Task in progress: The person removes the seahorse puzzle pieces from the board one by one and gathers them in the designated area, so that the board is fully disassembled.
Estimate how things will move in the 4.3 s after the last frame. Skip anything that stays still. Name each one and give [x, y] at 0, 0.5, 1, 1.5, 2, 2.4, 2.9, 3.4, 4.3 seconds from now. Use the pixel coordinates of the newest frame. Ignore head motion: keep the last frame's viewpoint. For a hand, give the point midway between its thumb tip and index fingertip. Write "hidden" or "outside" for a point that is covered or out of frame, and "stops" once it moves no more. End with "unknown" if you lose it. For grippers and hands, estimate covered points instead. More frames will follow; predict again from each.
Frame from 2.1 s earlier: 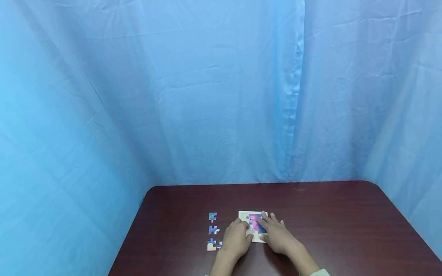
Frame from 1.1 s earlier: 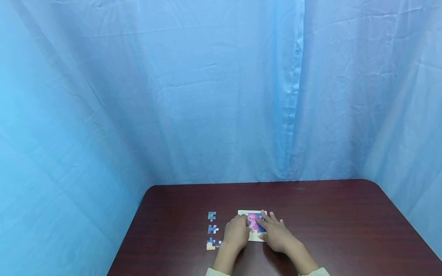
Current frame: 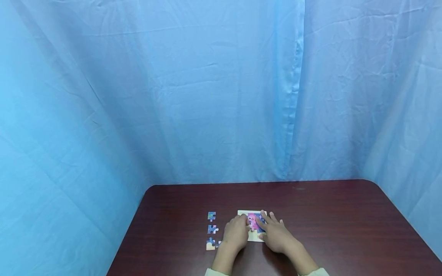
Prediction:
pink seahorse body puzzle piece: [253, 226] [253, 226] [252, 225] [250, 225] [247, 225] [243, 226] [238, 225] [230, 225] [223, 230]
left hand: [252, 225] [252, 224] [251, 224] [249, 224] [246, 225] [242, 226] [237, 226] [229, 227] [223, 230]

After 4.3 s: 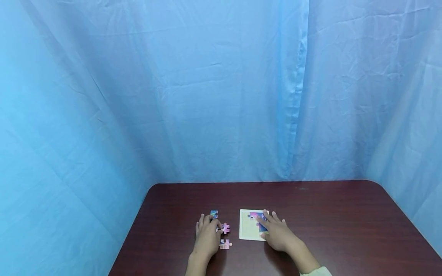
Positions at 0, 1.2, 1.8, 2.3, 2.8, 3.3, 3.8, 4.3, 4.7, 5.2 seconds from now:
left hand: [225, 229] [238, 226] [244, 219] [252, 219] [256, 220] [257, 219] [258, 219] stops

